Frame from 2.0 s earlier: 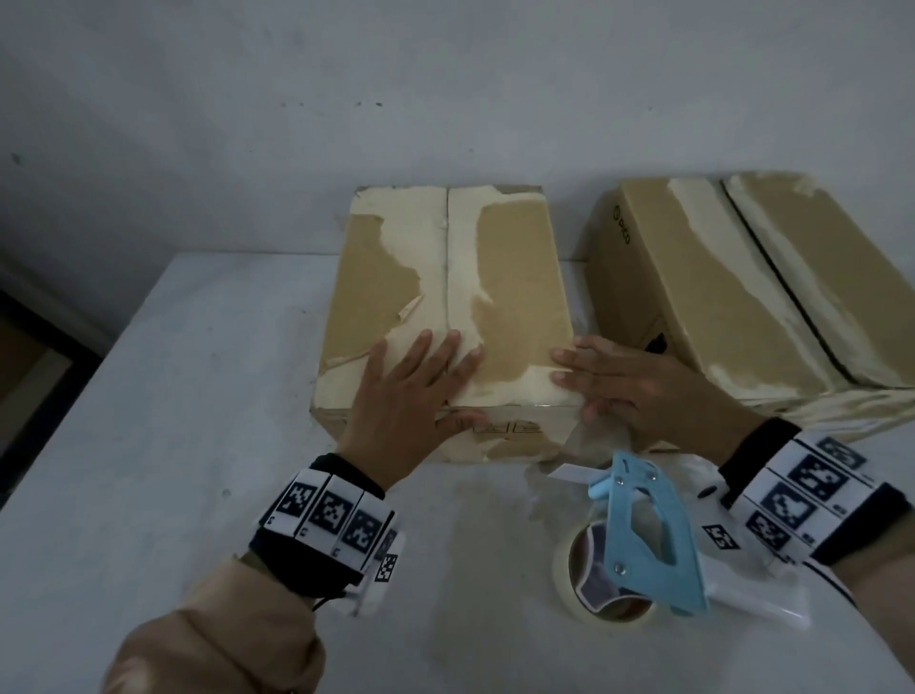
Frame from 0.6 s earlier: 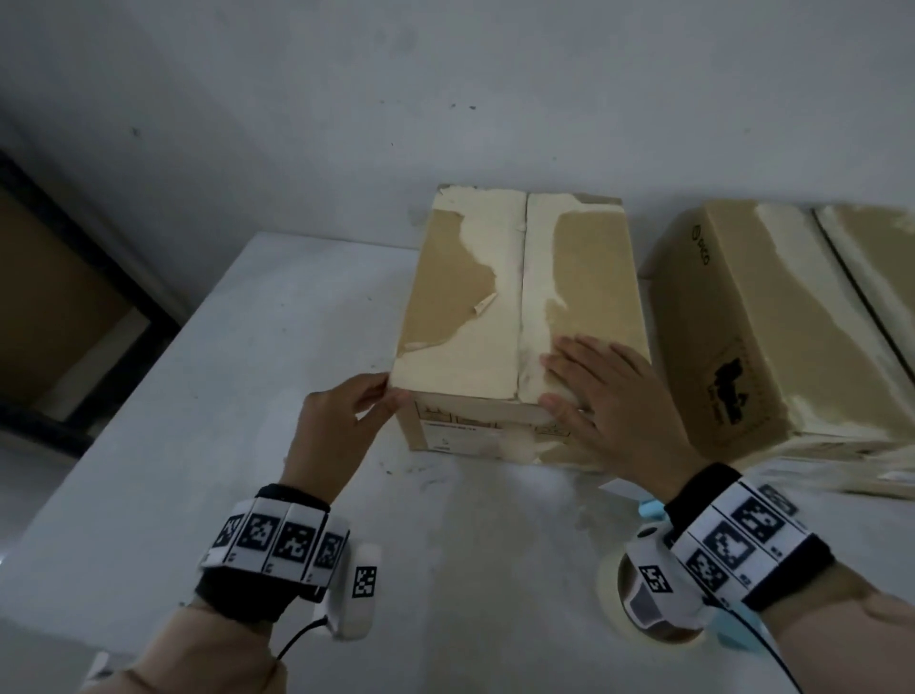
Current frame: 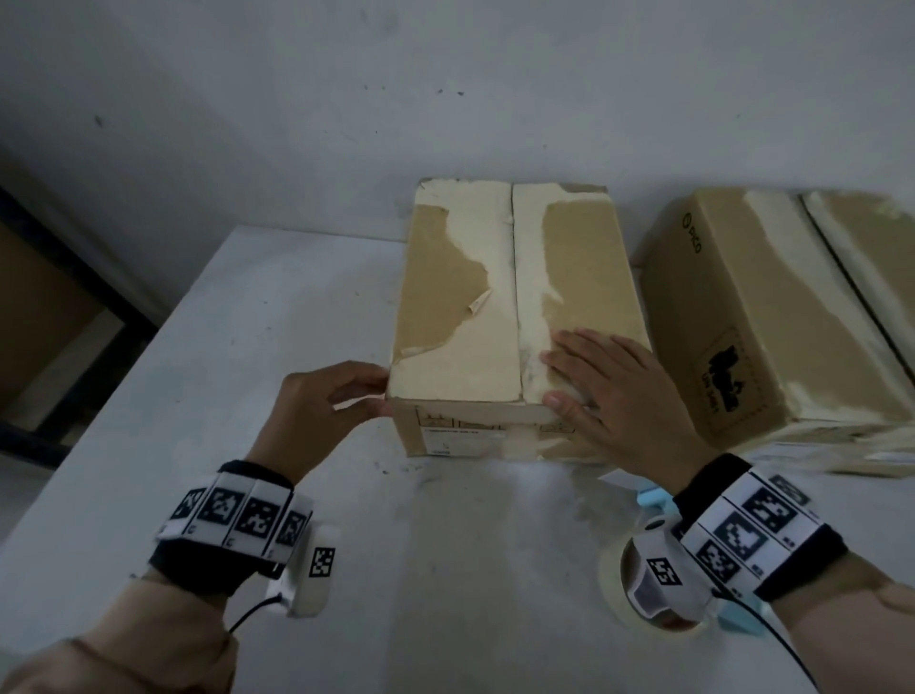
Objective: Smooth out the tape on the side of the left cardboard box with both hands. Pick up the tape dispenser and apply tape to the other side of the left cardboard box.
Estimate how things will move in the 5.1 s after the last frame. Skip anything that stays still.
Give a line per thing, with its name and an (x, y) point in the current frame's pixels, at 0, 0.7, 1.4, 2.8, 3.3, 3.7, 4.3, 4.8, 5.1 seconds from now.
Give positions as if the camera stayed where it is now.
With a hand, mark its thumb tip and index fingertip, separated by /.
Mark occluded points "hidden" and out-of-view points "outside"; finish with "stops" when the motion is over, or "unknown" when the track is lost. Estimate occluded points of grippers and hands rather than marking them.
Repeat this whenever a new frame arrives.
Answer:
cardboard box with wide torn patches: (516, 315) (516, 315) (516, 315) (516, 314) (519, 339) (549, 428) (558, 466) (571, 440) (571, 440)
blue tape dispenser with clear tape: (665, 565) (665, 565) (665, 565) (659, 535) (752, 450) (684, 270) (664, 193) (649, 193) (654, 203)
left hand: (385, 405)/(404, 383) (401, 390)/(394, 359) (412, 416)/(402, 338) (465, 341)/(412, 305) (455, 366)/(404, 318) (509, 524)/(423, 369) (501, 438)/(453, 334) (486, 217)/(528, 237) (509, 185)/(556, 224)
right hand: (545, 385)/(546, 362) (541, 383)/(545, 360) (539, 384)/(544, 362) (696, 643)/(701, 532) outside (830, 389)/(756, 315) (862, 240)/(787, 184) (814, 182)/(728, 154) (787, 184)/(721, 168)

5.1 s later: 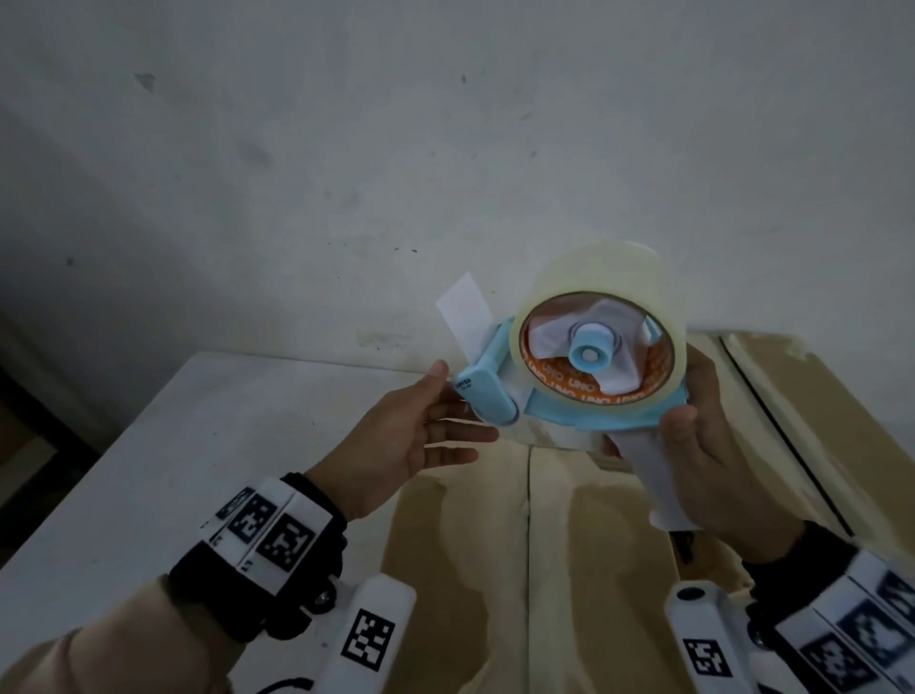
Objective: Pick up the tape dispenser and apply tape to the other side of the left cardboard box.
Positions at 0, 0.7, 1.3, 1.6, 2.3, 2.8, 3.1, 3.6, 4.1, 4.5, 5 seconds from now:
blue tape dispenser with clear tape: (589, 353) (591, 362) (604, 379) (594, 394) (564, 395) (522, 354) (554, 352) (538, 366) (526, 373) stops
left hand: (446, 361)/(492, 393) (446, 386)/(482, 405) (450, 406)/(466, 410) (457, 444)/(466, 451) (444, 435)/(454, 447) (437, 404)/(447, 410) (407, 388)/(410, 403) (390, 391)/(396, 404) (391, 409)/(394, 416) (423, 442)/(422, 457) (415, 408)/(418, 437)
right hand: (678, 395)/(633, 349) (681, 401)/(642, 358) (696, 427)/(661, 357) (685, 433)/(655, 352) (644, 430)/(623, 344) (579, 389)/(577, 307) (613, 385)/(602, 311) (596, 403)/(588, 328) (581, 403)/(571, 336) stops

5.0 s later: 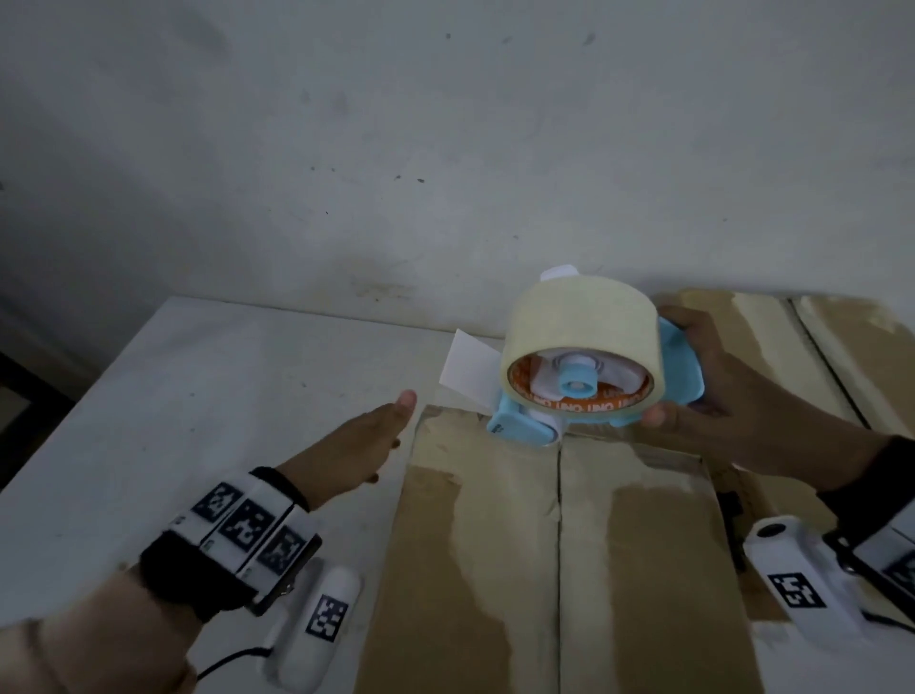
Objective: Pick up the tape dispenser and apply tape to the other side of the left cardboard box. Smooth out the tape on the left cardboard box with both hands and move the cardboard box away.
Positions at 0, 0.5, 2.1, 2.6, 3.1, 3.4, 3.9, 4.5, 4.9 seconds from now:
cardboard box with wide torn patches: (559, 577) (505, 570) hidden hidden (438, 579) (439, 579) (422, 614) (421, 652) (440, 618)
blue tape dispenser with clear tape: (586, 361) (604, 366) outside outside outside outside outside stops
left hand: (421, 385)/(423, 412) (461, 425)/(437, 431) unknown
right hand: (646, 404)/(637, 308) (684, 442)/(669, 335) outside unknown

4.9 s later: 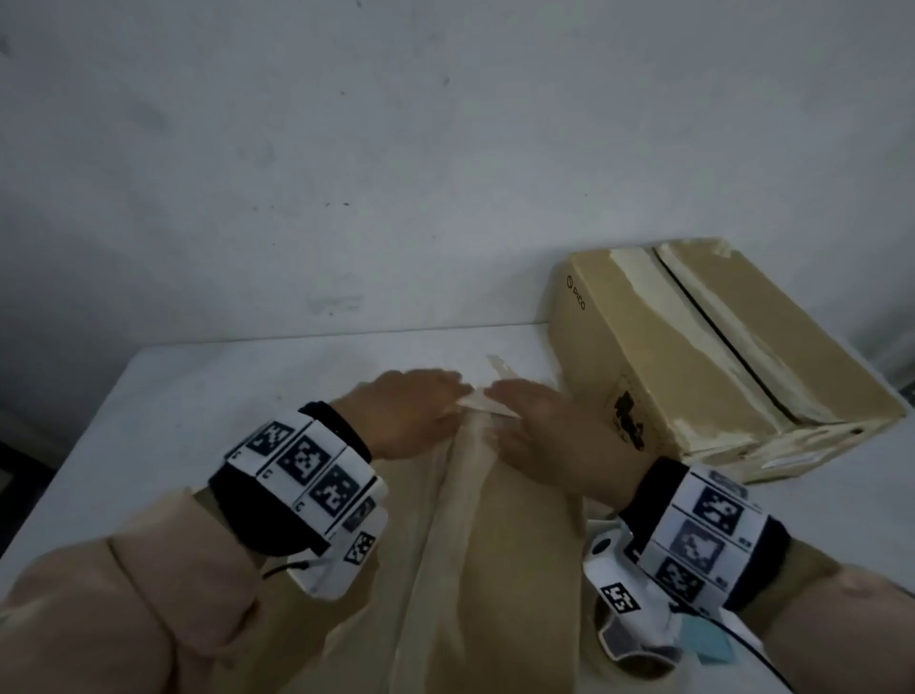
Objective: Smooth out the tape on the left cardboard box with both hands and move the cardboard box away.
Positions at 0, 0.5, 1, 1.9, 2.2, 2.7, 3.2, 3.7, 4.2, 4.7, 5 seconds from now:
left hand: (464, 413)/(467, 386) (444, 392)/(441, 404) (381, 377)/(372, 378) (373, 371)/(397, 369) (387, 380)/(407, 366) (415, 403)/(411, 394) (406, 427)/(405, 374) (429, 517)/(383, 482) (406, 507)/(378, 485) (433, 539)/(410, 507) (421, 484)/(406, 475)
right hand: (480, 429)/(480, 380) (471, 427)/(481, 395) (512, 432)/(537, 417) (496, 442)/(493, 395) (487, 445)/(489, 382) (443, 464)/(431, 391) (439, 472)/(429, 394) (448, 393)/(446, 333) (435, 454)/(450, 387) (444, 448)/(446, 391) (450, 528)/(450, 484)

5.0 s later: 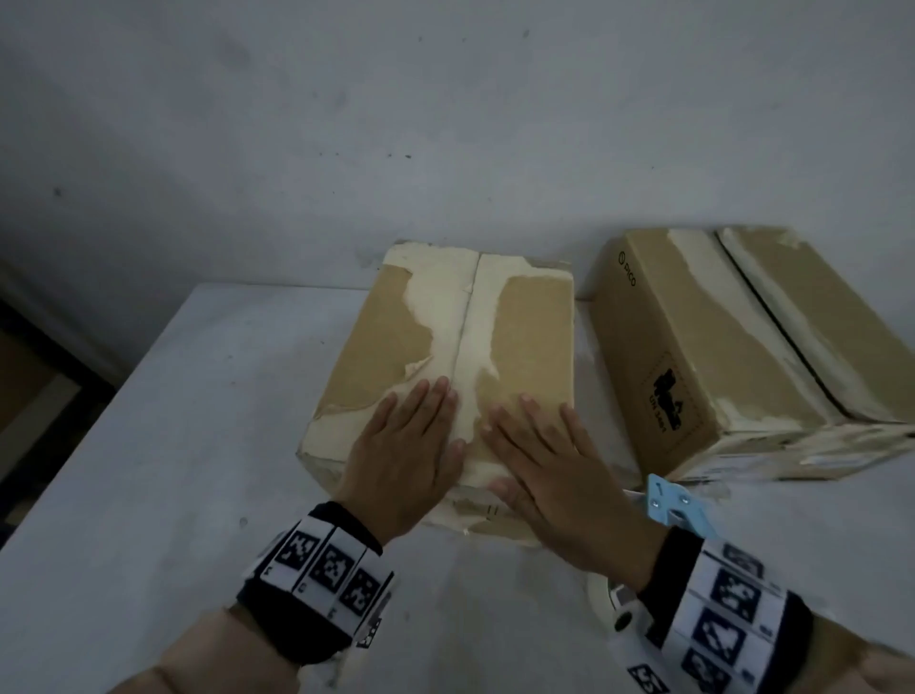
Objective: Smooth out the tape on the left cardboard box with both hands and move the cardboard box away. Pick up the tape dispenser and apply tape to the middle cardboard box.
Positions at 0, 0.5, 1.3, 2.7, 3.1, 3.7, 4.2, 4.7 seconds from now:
cardboard box with wide torn patches: (450, 384) (450, 384) (292, 337) (222, 324) (240, 324) stops
blue tape dispenser with clear tape: (658, 551) (658, 551) (658, 551) (658, 551) (658, 551) (694, 572) outside outside
left hand: (459, 426)/(441, 422) (462, 469)/(450, 427) (318, 363)/(272, 323) (204, 321)/(190, 313) (428, 382)/(402, 340) (576, 447)/(549, 411) (596, 389)/(561, 354) (738, 369)/(713, 319)
right hand: (485, 469)/(484, 433) (500, 483)/(483, 448) (387, 400)/(388, 340) (316, 394)/(316, 339) (530, 472)/(532, 418) (714, 636)/(707, 531) outside/(895, 532) outside

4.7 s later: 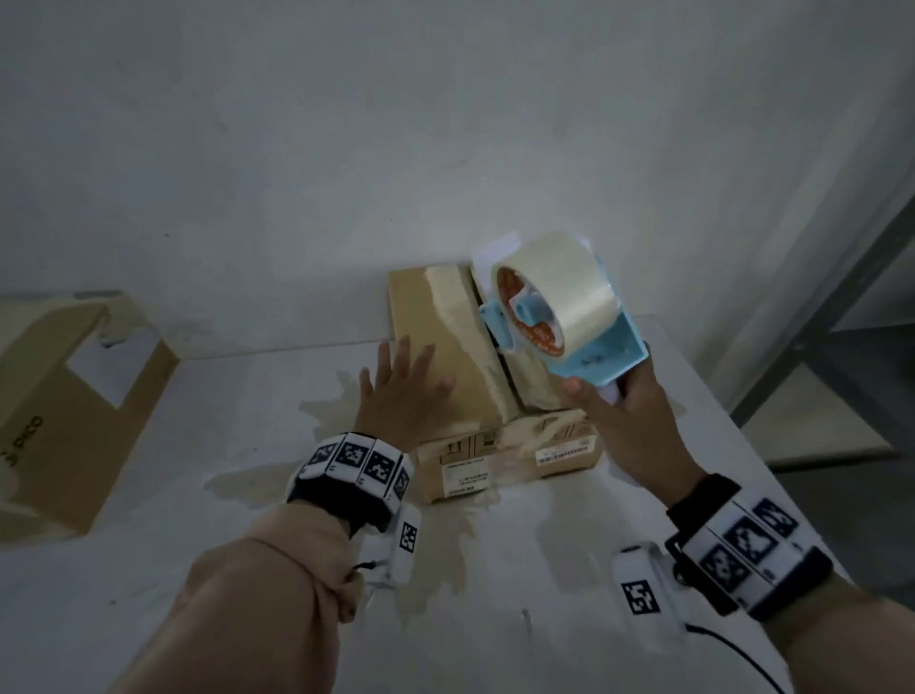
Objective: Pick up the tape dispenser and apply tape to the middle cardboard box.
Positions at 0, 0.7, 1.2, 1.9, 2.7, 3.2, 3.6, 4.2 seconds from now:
cardboard box with dark open seam: (489, 379) (465, 420) (462, 453) (454, 477) stops
blue tape dispenser with clear tape: (565, 308) (573, 294) (528, 285) (375, 275) (372, 283) (327, 306) (386, 338) (377, 351)
left hand: (446, 384)/(433, 342) (461, 455)/(431, 468) (377, 372)/(344, 337) (322, 370)/(327, 376) (333, 344)/(341, 344) (332, 375)/(342, 379) (308, 365)/(310, 380) (315, 378)/(311, 395)
right hand: (568, 384)/(594, 344) (575, 355)/(600, 324) (555, 350)/(560, 321) (437, 327)/(453, 313) (430, 333)/(442, 305) (409, 360)/(414, 298) (471, 393)/(476, 333) (436, 389)/(460, 353)

